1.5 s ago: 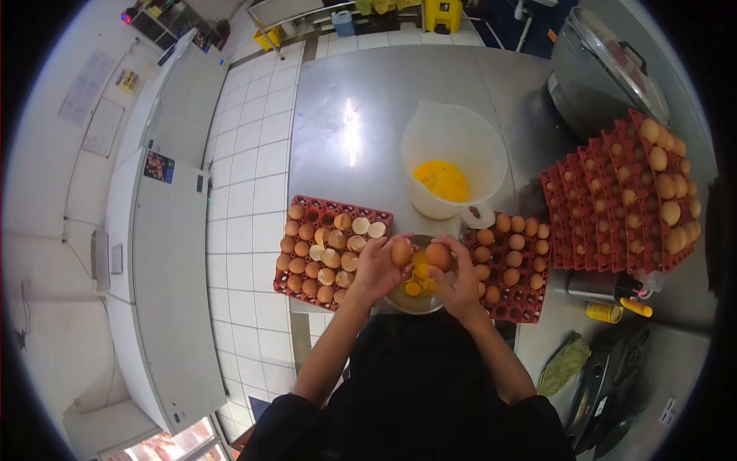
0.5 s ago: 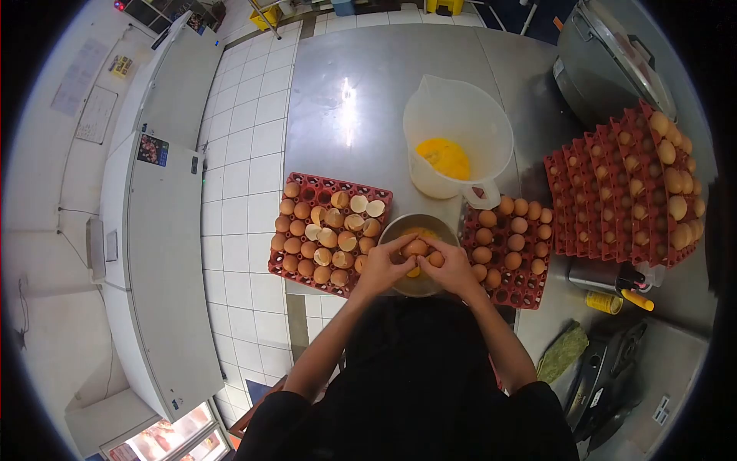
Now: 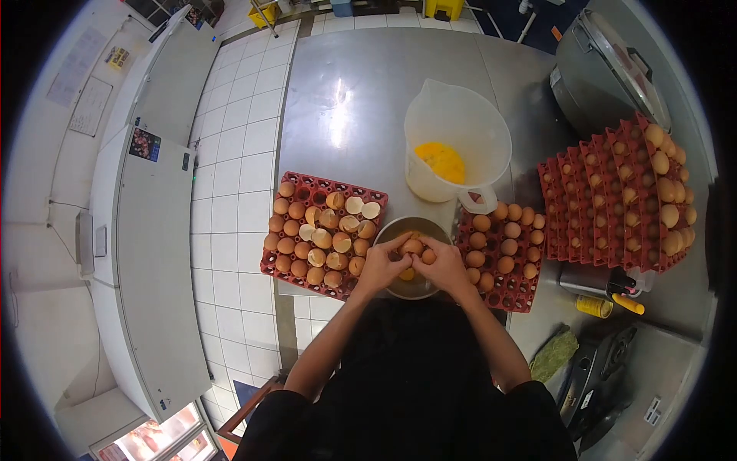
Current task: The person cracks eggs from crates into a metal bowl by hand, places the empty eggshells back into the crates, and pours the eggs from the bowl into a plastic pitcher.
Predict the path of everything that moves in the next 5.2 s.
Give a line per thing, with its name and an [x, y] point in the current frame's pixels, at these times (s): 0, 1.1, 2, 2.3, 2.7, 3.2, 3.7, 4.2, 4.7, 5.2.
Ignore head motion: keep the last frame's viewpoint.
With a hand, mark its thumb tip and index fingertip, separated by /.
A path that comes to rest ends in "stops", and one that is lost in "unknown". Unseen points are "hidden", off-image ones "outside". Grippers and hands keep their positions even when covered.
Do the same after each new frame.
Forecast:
brown egg: [428, 256] [429, 266] [448, 287] [437, 287] [416, 271] [421, 269] [430, 258] [424, 273] [429, 272] [399, 272]
brown egg: [411, 247] [409, 256] [338, 210] [317, 196] stops
brown egg: [296, 210] [296, 210] [297, 207] [297, 206] [401, 263] [397, 259] [397, 258] [412, 254] [412, 253] [348, 236]
left hand: [409, 256]/[408, 233] [411, 265]/[410, 246] [298, 217]/[294, 204] [298, 218]/[302, 192] [389, 248]/[416, 248] [391, 243]/[412, 243] [401, 252]/[413, 243] [404, 262]/[413, 239] [399, 253]/[410, 231] [362, 241]/[352, 222]
right hand: [414, 257]/[420, 238] [411, 271]/[411, 245] [428, 291]/[435, 270] [423, 293]/[438, 272] [409, 282]/[426, 254] [407, 277]/[424, 256] [429, 261]/[436, 245] [406, 266]/[418, 246] [420, 273]/[429, 249] [378, 271]/[387, 239]

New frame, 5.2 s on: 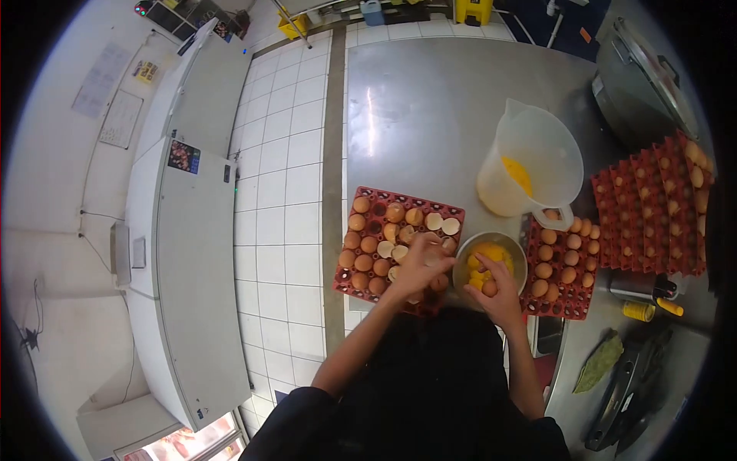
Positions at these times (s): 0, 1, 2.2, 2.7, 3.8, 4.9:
metal bowl: [489, 269] [489, 269] [489, 269] [489, 269] [489, 269] [528, 291]
brown egg: [489, 288] [499, 294] [514, 276] [506, 291] [500, 309] [551, 348]
brown egg: [434, 254] [374, 226] stops
brown egg: [359, 280] [357, 288] [489, 274] [490, 274] [430, 284] [361, 280]
left hand: [453, 259]/[440, 240] [362, 293]/[355, 278] [495, 262]/[502, 262] [492, 286]/[495, 265] [442, 289]/[429, 274] [365, 267]/[350, 253]
right hand: [469, 288]/[478, 257] [483, 297]/[493, 273] [505, 279]/[517, 261] [492, 287]/[499, 272] [481, 311]/[486, 294] [548, 324]/[535, 335]

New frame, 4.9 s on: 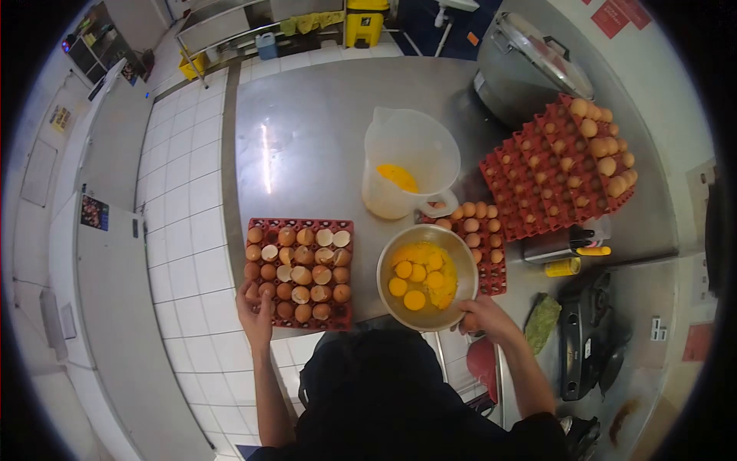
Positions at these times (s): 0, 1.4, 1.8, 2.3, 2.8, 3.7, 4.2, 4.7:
metal bowl: [427, 277] [446, 127] [486, 134] [413, 285] [393, 265] stops
brown egg: [471, 323] hidden hidden [442, 329] [409, 315] [415, 268] [424, 268] [413, 267]
brown egg: [252, 290] [252, 290] [252, 290] [250, 289] [238, 288] [390, 272] [388, 266] [397, 260]
left hand: [267, 292]/[252, 282] [254, 338]/[234, 331] [257, 325]/[239, 315] [256, 292]/[244, 283] [240, 291]/[239, 274] [379, 254]/[397, 259] [394, 265]/[394, 254] [397, 268]/[392, 250]
right hand: [459, 302]/[450, 316] [488, 151]/[496, 139] [502, 173]/[494, 179] [436, 311]/[432, 314] [406, 293]/[404, 303] [401, 280]/[413, 257] [420, 268]/[423, 251] [398, 269]/[399, 252]

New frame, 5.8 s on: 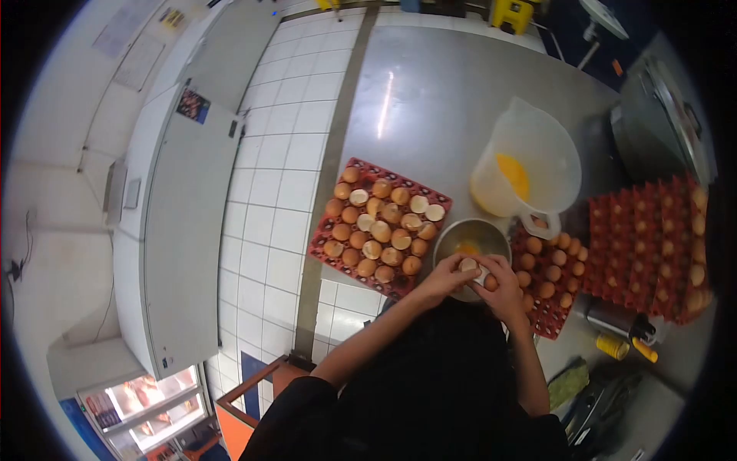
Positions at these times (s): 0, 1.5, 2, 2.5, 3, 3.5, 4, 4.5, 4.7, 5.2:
brown egg: [491, 282] [495, 277] [494, 256] [489, 261] [500, 273] [494, 273] [502, 270] [515, 270] [494, 278] [489, 277]
brown egg: [357, 240] [367, 234] [476, 255] [475, 253] [480, 260] [477, 256] [481, 255] [479, 252] [475, 268] [354, 241]
left hand: [475, 271]/[477, 263] [377, 244]/[363, 216] [472, 240]/[493, 240] [476, 243]/[489, 242] [479, 267]/[484, 248] [475, 267]/[474, 243] [476, 263]/[487, 239] [468, 258]/[474, 234] [479, 268]/[480, 265] [363, 247]/[348, 229]
right hand: [473, 285]/[477, 255] [484, 284]/[497, 263] [488, 268]/[501, 241] [483, 272]/[496, 246] [480, 271]/[486, 253] [479, 269]/[488, 248] [493, 268]/[498, 248] [503, 267]/[504, 251] [480, 277]/[483, 254] [470, 279]/[473, 254]

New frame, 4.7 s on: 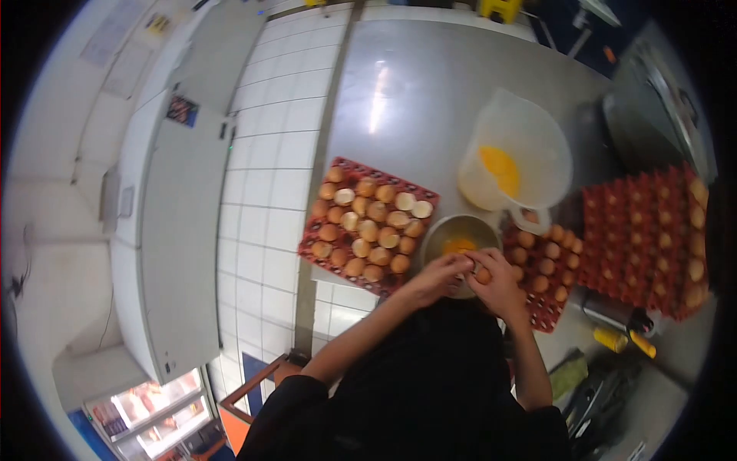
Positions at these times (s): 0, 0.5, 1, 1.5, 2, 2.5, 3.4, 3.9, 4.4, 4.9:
brown egg: [483, 275] [477, 275] [478, 277] [473, 267] [481, 246] [487, 246] [482, 267] [487, 269] [490, 271] [480, 277]
brown egg: [463, 265] [340, 242] stops
brown egg: [337, 258] [337, 258] [337, 257] [404, 249] [466, 245] [469, 248] [468, 256] [465, 255] [465, 257] [329, 253]
left hand: [467, 265]/[469, 261] [349, 248]/[333, 231] [342, 266]/[328, 249] [404, 251]/[405, 231] [458, 236]/[479, 231] [466, 236]/[481, 232] [466, 264]/[464, 241] [460, 263]/[467, 244] [464, 264]/[467, 246] [341, 260]/[322, 242]
right hand: [468, 275]/[470, 252] [458, 278]/[460, 252] [458, 281]/[461, 258] [466, 278]/[473, 254] [475, 255]/[486, 227] [479, 255]/[490, 231] [469, 266]/[475, 250] [476, 272]/[479, 253] [469, 273]/[474, 246] [461, 281]/[465, 257]

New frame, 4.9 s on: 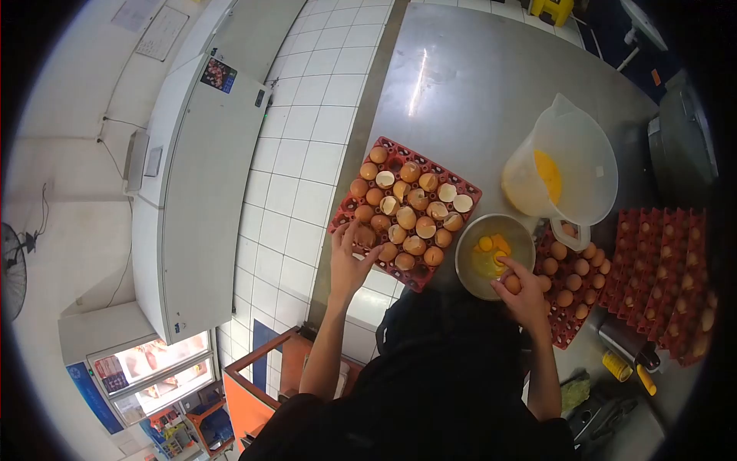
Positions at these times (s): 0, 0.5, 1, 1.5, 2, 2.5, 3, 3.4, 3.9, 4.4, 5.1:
brown egg: [512, 284] [519, 282] [517, 284] [544, 258] [525, 258] [520, 253] [517, 272] [517, 269] [522, 259] [515, 280] [519, 283]
brown egg: [364, 213] [362, 213] [369, 212] [499, 253] [493, 255] [496, 253] [499, 254] [503, 254] [475, 250] [440, 237] hidden
left hand: [375, 244]/[358, 224] [363, 220]/[360, 204] [372, 223]/[376, 206] [497, 229]/[515, 241] [500, 238]/[507, 243] [501, 235]/[507, 245] [498, 264]/[506, 240] [499, 264]/[506, 240] [489, 259]/[495, 236] [451, 251]/[442, 223] [365, 190]/[353, 178]
right hand: [494, 285]/[501, 260] [500, 282]/[508, 259] [507, 292]/[518, 271] [523, 268]/[543, 242] [515, 265]/[532, 242] [505, 264]/[521, 239] [504, 265]/[512, 247] [502, 265]/[512, 247] [520, 275]/[531, 250] [497, 279]/[506, 252] [502, 282]/[510, 261]

